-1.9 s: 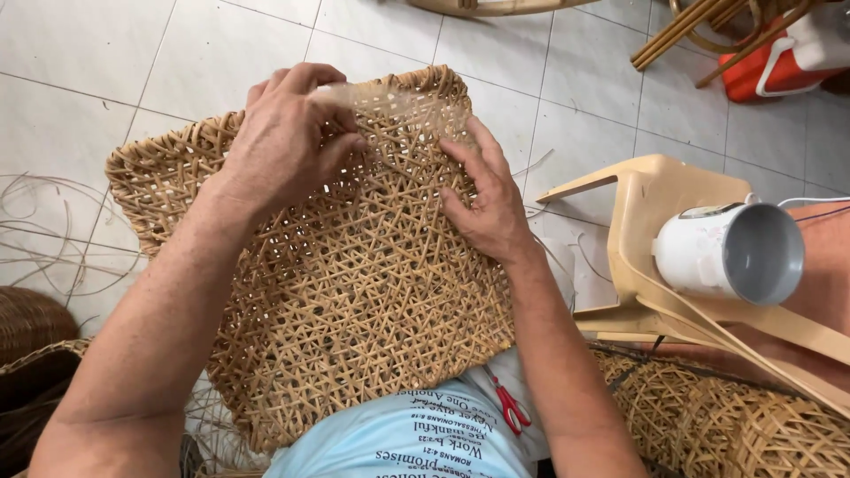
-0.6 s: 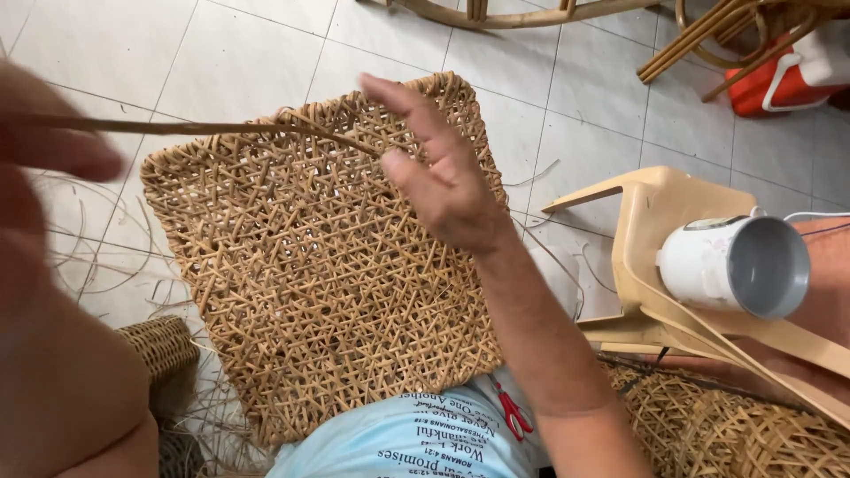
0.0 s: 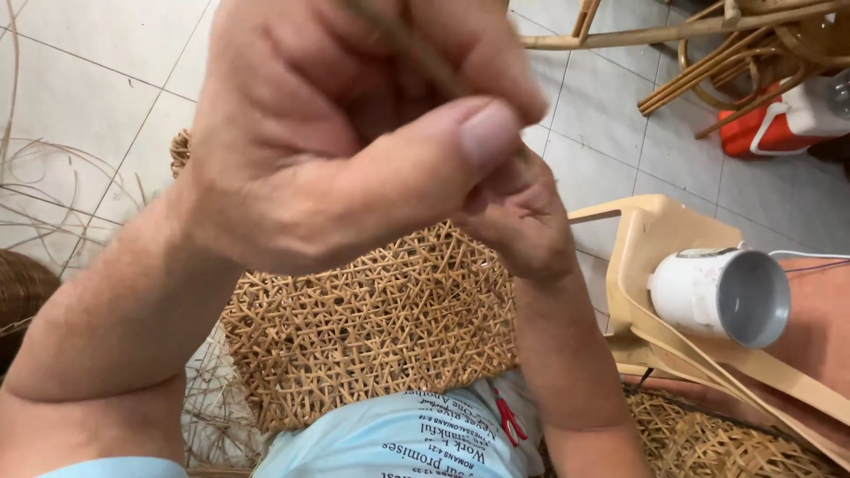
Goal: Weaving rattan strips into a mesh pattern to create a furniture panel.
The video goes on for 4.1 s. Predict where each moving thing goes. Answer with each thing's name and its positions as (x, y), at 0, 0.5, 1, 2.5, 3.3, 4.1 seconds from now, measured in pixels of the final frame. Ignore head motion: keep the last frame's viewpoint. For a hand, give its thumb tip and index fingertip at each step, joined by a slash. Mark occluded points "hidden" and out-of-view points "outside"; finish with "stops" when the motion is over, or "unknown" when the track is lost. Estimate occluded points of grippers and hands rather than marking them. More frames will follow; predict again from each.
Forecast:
long thin rattan strip: (425, 56) (494, 100) (601, 193) (538, 212) (565, 243) (562, 239)
left hand: (251, 2)/(292, 44) (386, 5)/(398, 13) (487, 100)/(494, 100) (429, 216)/(442, 172) (489, 315)/(510, 282) (498, 320)/(519, 292)
right hand: (456, 218)/(454, 153) (592, 177)/(557, 176) (500, 126)/(513, 96) (505, 175)/(509, 162) (472, 178)/(467, 169) (454, 180)/(447, 170)

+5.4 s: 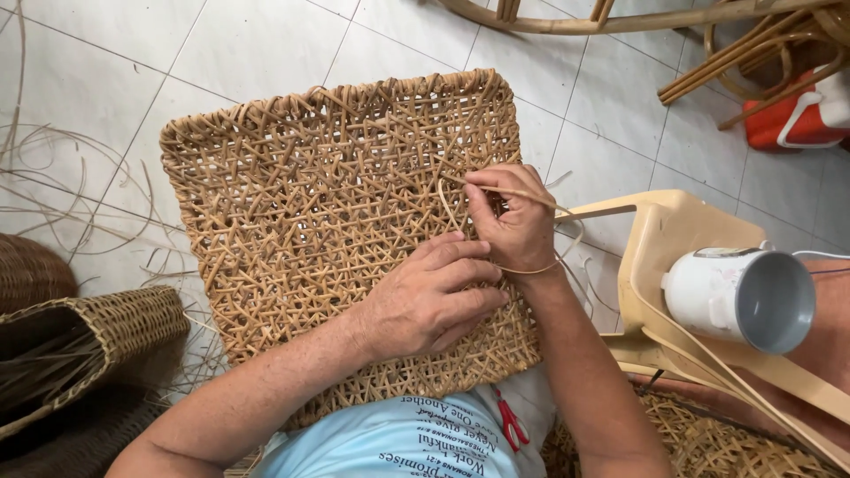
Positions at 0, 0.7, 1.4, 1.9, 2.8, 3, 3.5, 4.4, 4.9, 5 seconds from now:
long thin rattan strip: (558, 260) (459, 261) (472, 284) (458, 234) (501, 137) (515, 124) (526, 142) (498, 123) (483, 174) (457, 165)
left hand: (489, 310)/(499, 297) (426, 194)/(424, 159) (414, 163)/(415, 163) (409, 142)/(404, 141) (421, 160)/(414, 158) (404, 150)/(398, 146) (373, 118)/(380, 120) (373, 121)/(381, 127) (385, 120)/(395, 125) (392, 118)/(404, 119)
right hand: (470, 185)/(464, 178) (465, 189)/(460, 182) (461, 191)/(458, 181) (451, 175)/(454, 176) (419, 168)/(433, 148) (435, 165)/(432, 148) (451, 167)/(441, 154) (518, 165)/(504, 145) (502, 151)/(516, 98) (461, 167)/(493, 96)

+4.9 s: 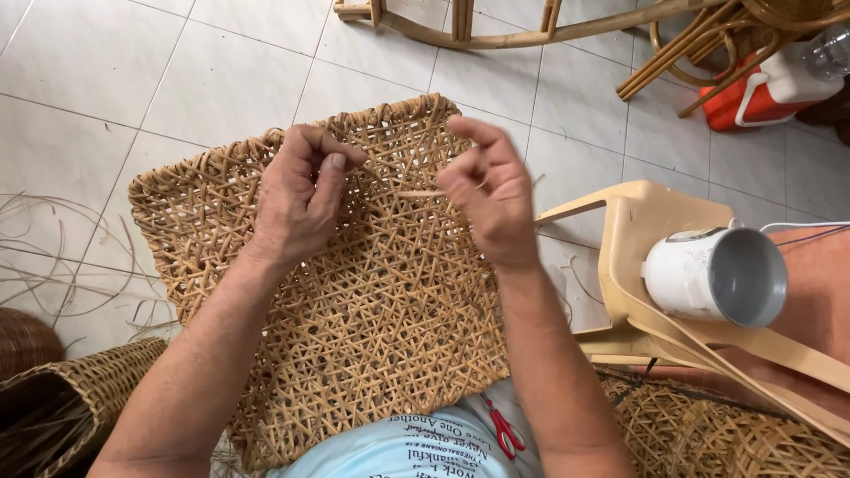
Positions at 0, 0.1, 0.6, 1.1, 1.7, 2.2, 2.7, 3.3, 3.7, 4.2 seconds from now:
square woven rattan panel: (332, 278) (332, 278) (327, 279) (328, 280) (319, 279) (311, 283) (314, 280) (322, 279) (314, 286) (316, 287)
long thin rattan strip: (432, 193) (406, 187) (462, 177) (425, 116) (417, 156) (283, 142) (282, 136) (314, 110) (312, 122) (401, 129)
left hand: (335, 155)/(345, 158) (340, 152)/(351, 152) (392, 177)/(384, 169) (391, 174)/(399, 166) (317, 125)/(331, 114) (124, 41)/(127, 28) (81, 23)/(129, 40) (266, 99)/(156, 31) (341, 170)/(320, 95) (378, 172)/(385, 172)
right hand: (443, 169)/(448, 120) (410, 189)/(428, 120) (399, 196)/(481, 98) (381, 184)/(391, 156) (401, 199)/(391, 177) (410, 210)/(406, 204) (408, 203)/(402, 197) (419, 198)/(411, 197) stops

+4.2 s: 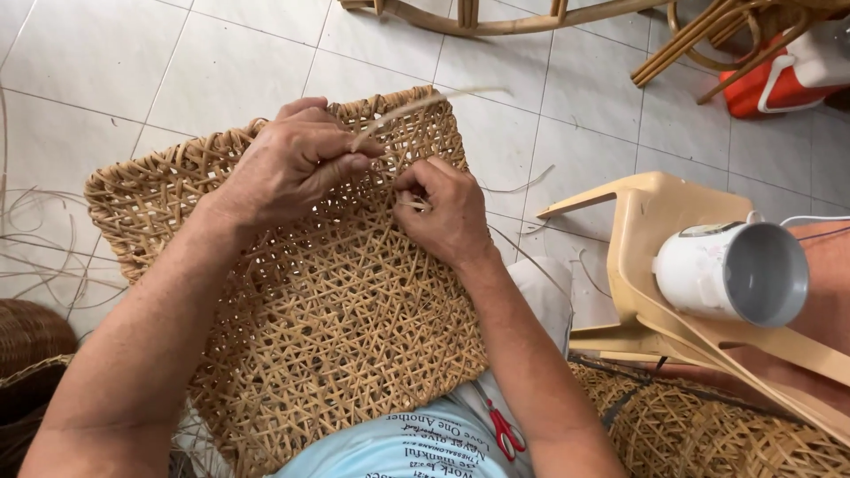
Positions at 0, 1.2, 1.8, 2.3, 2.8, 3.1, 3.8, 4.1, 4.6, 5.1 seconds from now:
square woven rattan panel: (305, 279) (311, 267) (307, 267) (313, 264) (313, 266) (311, 268) (311, 264) (312, 265) (316, 262) (319, 259)
long thin rattan strip: (392, 116) (295, 110) (279, 116) (286, 79) (275, 89) (287, 92) (312, 129) (271, 142) (336, 122) (260, 96)
left hand: (364, 160)/(374, 161) (322, 121)/(352, 111) (391, 215)/(375, 181) (389, 169)/(390, 174) (379, 200)/(381, 200) (400, 196)/(396, 197) (387, 182)/(377, 186) (335, 180)/(321, 173) (356, 144)/(366, 153) (327, 126)/(344, 134)
right hand: (407, 192)/(405, 192) (392, 177)/(418, 195) (406, 188)/(406, 170) (408, 194)/(404, 195) (408, 196)/(397, 196) (409, 192)/(402, 192) (396, 195)/(411, 208) (401, 207)/(421, 213) (411, 195)/(419, 195) (409, 191)/(402, 165)

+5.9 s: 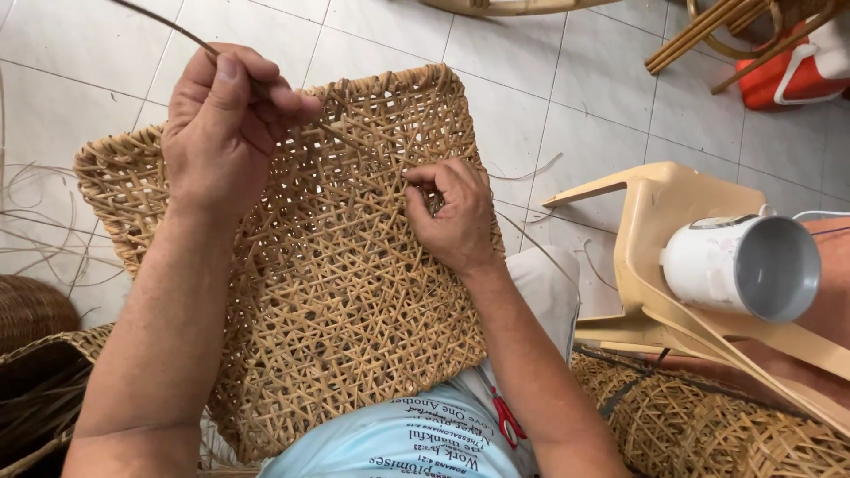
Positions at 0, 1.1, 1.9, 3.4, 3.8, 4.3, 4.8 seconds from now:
square woven rattan panel: (303, 255) (321, 266) (330, 274) (336, 277) stops
long thin rattan strip: (206, 48) (158, 78) (184, 103) (54, 59) stops
left hand: (225, 59)/(261, 72) outside (172, 130)/(174, 129) (291, 84)/(306, 56) (290, 82)/(306, 52) (359, 373)/(450, 347) (348, 255)/(419, 229)
right hand: (413, 189)/(408, 182) (409, 169)/(399, 156) (460, 167)/(495, 121) unknown

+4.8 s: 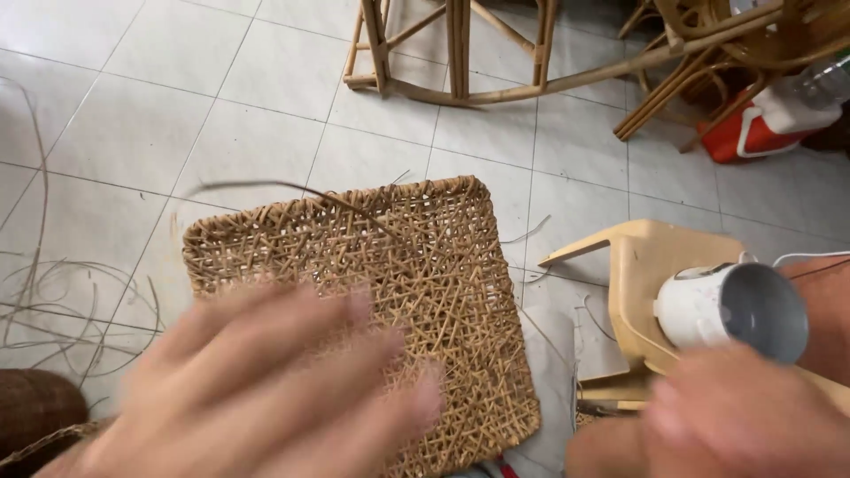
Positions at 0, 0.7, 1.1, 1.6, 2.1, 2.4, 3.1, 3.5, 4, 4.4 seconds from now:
square woven rattan panel: (365, 332) (349, 340) (336, 339) (346, 335) (341, 336) (341, 336) (341, 336) (341, 336) (341, 336) (332, 334)
long thin rattan strip: (246, 183) (203, 121) (253, 158) (232, 178) (309, 240) (299, 191) (473, 274) (494, 325) (485, 351) (495, 321)
left hand: (387, 326)/(452, 304) (341, 239)/(358, 204) (356, 222)/(336, 218) (262, 192)/(248, 175) (306, 256)/(269, 224) (216, 166)/(203, 163) (357, 203)/(361, 206) (355, 215)/(373, 213) (367, 230)/(377, 221) (416, 310)/(431, 266)
right hand: (664, 378)/(658, 420) (414, 251)/(405, 236) (429, 250)/(419, 238) (442, 242)/(427, 227) (368, 239)/(342, 234) (423, 230)/(397, 232) (408, 229)/(410, 216) (412, 231)/(411, 215) (425, 253)/(417, 242) (447, 229)/(436, 223)

